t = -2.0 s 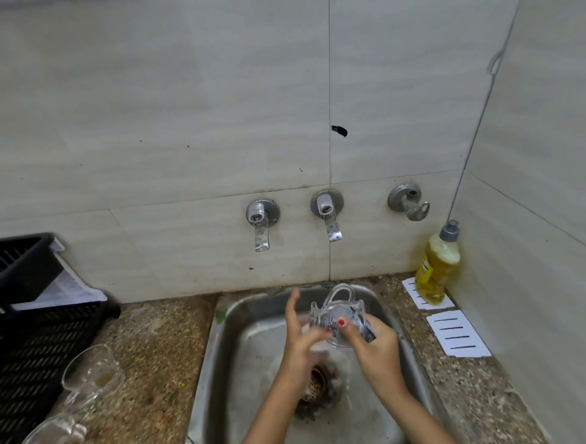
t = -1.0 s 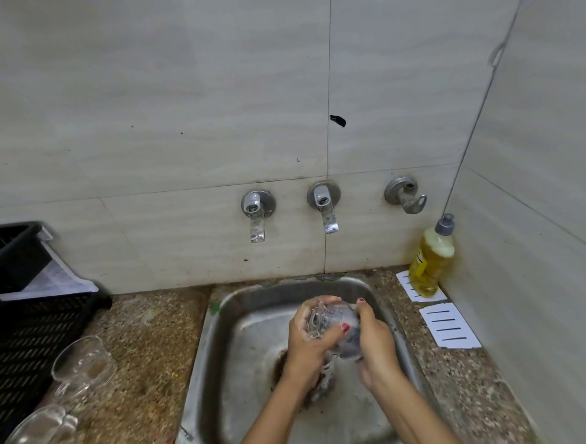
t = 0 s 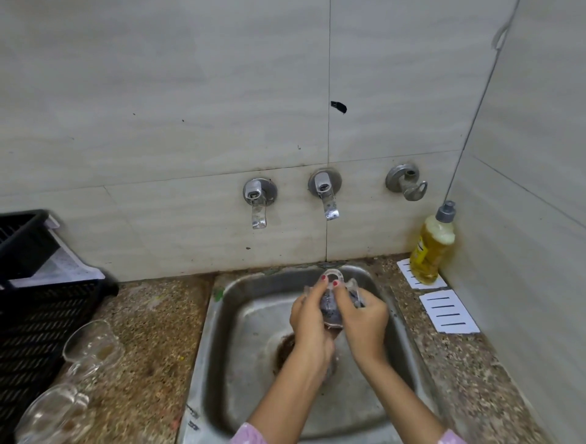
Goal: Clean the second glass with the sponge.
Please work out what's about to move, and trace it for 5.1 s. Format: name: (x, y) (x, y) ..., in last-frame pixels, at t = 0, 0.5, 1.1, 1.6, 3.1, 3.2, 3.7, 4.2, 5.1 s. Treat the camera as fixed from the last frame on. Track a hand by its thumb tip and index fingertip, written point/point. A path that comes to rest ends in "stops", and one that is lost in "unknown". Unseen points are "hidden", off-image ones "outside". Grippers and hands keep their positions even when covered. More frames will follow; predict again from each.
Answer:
clear glass cup with handle: (331, 298) (322, 303) (320, 309) (325, 305) (324, 327) (326, 331) (326, 341) (313, 332) (328, 308)
dark scrub sponge: (333, 305) (327, 310) (330, 309) (331, 306) (341, 338) (348, 345) (361, 304) (328, 313) (359, 297)
left hand: (333, 284)/(328, 282) (323, 280)/(306, 279) (328, 288)/(324, 278) (330, 281)/(326, 283) (315, 295)/(346, 318) (321, 299)/(346, 323) (320, 323)/(322, 333) (303, 313)/(315, 317) (324, 292)/(339, 314)
right hand: (336, 284)/(333, 298) (338, 283)/(323, 302) (325, 296)/(323, 296) (349, 290)/(324, 291) (318, 293)/(318, 310) (324, 295)/(329, 318) (362, 288)/(363, 305) (315, 319)/(325, 315) (339, 288)/(338, 293)

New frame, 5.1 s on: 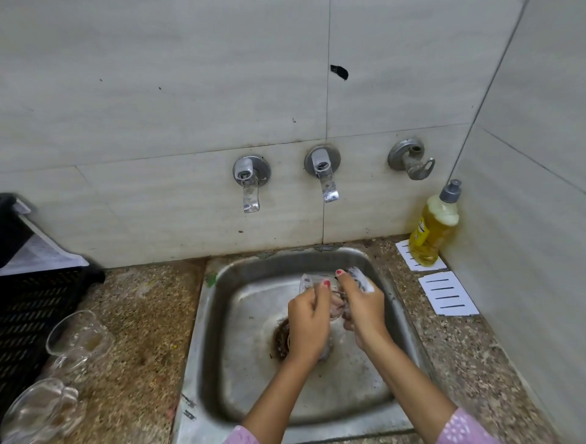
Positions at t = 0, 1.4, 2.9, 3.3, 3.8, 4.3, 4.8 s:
clear glass cup with handle: (327, 295) (333, 311) (337, 292) (328, 291) (326, 282) (328, 283) (334, 291)
dark scrub sponge: (359, 282) (358, 287) (370, 288) (363, 304) (352, 277) (358, 282) (365, 285)
left hand: (322, 278)/(339, 301) (323, 280)/(335, 297) (351, 285)/(345, 309) (346, 309)/(347, 314) (314, 272)/(330, 271) (338, 291)/(341, 276) (318, 257)/(340, 277)
right hand: (338, 272)/(336, 277) (344, 285)/(343, 279) (347, 287)/(343, 289) (346, 288)/(338, 291) (329, 281)/(346, 252) (341, 276)/(352, 279) (345, 280)/(358, 283)

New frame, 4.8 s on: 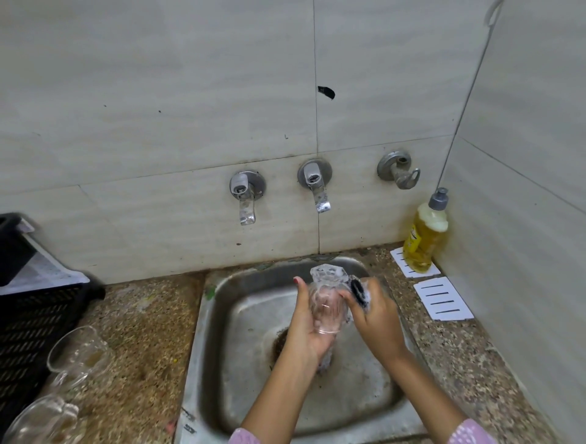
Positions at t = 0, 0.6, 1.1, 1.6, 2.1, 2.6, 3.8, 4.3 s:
clear glass cup with handle: (329, 298) (328, 317) (322, 332) (326, 316) (320, 317) (330, 315) (323, 329) (326, 330)
dark scrub sponge: (358, 292) (358, 299) (349, 316) (348, 290) (336, 306) (342, 316) (333, 331) (337, 331)
left hand: (312, 266)/(334, 285) (331, 294)/(336, 297) (317, 317)/(333, 318) (314, 294)/(335, 293) (315, 297)/(334, 296) (318, 285)/(320, 294) (319, 297)/(325, 303) (322, 301)/(332, 310)
right hand: (339, 287)/(352, 291) (340, 283)/(340, 282) (322, 308)/(315, 314) (343, 283)/(338, 273) (347, 320)/(328, 293) (322, 302)/(308, 300) (327, 336)/(327, 334) (332, 339)/(336, 342)

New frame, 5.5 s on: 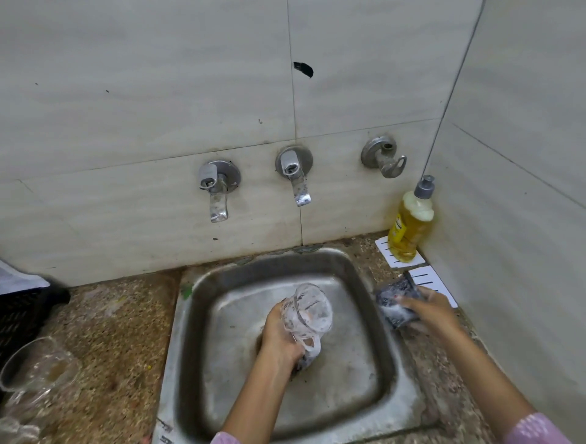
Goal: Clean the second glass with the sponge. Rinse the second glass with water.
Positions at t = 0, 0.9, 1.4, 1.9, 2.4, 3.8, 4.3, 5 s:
clear glass cup with handle: (307, 316) (313, 330) (279, 300) (258, 287) (260, 257) (286, 247) stops
dark scrub sponge: (398, 300) (425, 281) stops
chrome tap lever: (290, 163) (290, 163) (290, 163) (290, 163) (286, 161) (301, 154) stops
left hand: (301, 306)/(301, 304) (309, 315)/(309, 318) (276, 299)/(289, 292) (259, 279)/(265, 276) (258, 249)/(273, 243) (280, 235)/(290, 230) (279, 241)/(299, 237) (275, 218)/(274, 231)
right hand: (395, 299)/(410, 290) (404, 294)/(417, 275) (339, 251)/(337, 247) (294, 178)/(306, 172) (284, 156)/(301, 172) (315, 200)/(317, 193) (294, 243)/(289, 248) (284, 231)/(270, 239)

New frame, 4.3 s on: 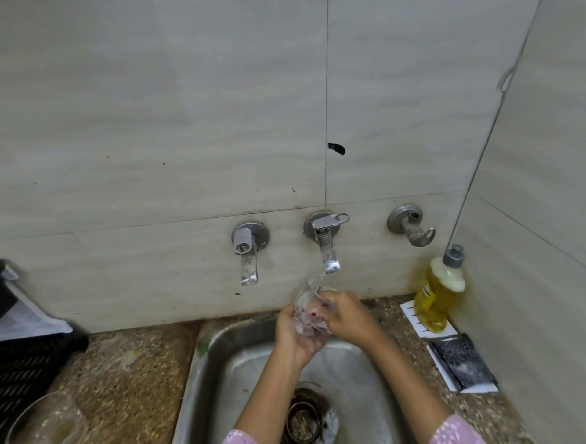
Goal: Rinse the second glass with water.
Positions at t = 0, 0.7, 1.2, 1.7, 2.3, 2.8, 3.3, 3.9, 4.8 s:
left hand: (303, 303)/(323, 301) (300, 280)/(298, 293) (310, 291)/(325, 291) (298, 292)/(307, 310) (299, 301)/(312, 304) (302, 297)/(324, 306) (284, 297)/(311, 297) (303, 295)/(321, 296) (310, 292)/(309, 284)
right hand: (318, 308)/(313, 313) (308, 293)/(293, 300) (310, 287)/(311, 293) (312, 297)/(304, 303) (310, 295)/(317, 282) (314, 303)/(304, 307) (309, 302)/(308, 288) (300, 325)/(297, 317) (321, 287)/(308, 291)

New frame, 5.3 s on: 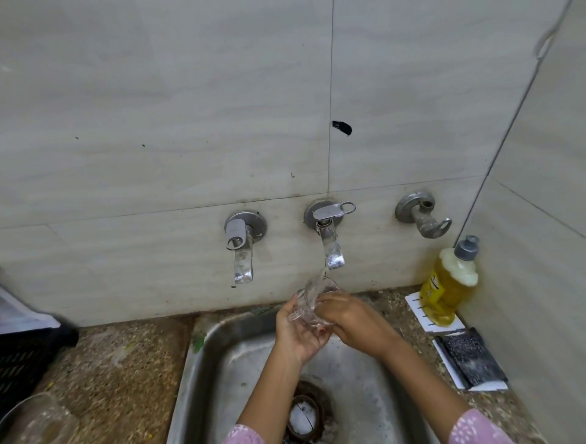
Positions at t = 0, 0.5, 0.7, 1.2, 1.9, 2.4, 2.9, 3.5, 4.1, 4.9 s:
clear glass cup with handle: (314, 303) (317, 302) (317, 300) (315, 303) (314, 318) (309, 316) (321, 311) (319, 301) (312, 306) (320, 304)
left hand: (303, 296)/(323, 302) (312, 281)/(323, 289) (307, 285)/(309, 292) (308, 296)/(318, 295) (303, 292)/(315, 299) (295, 294)/(315, 296) (326, 305)/(332, 311) (339, 314)/(311, 287) (300, 294)/(325, 310) (333, 318)/(333, 319)
right hand: (325, 326)/(314, 321) (322, 285)/(310, 293) (319, 282)/(300, 292) (314, 281)/(319, 283) (310, 308)/(310, 284) (298, 319)/(294, 287) (326, 293)/(314, 299) (320, 299)/(307, 293) (304, 314)/(314, 279) (318, 343)/(310, 307)

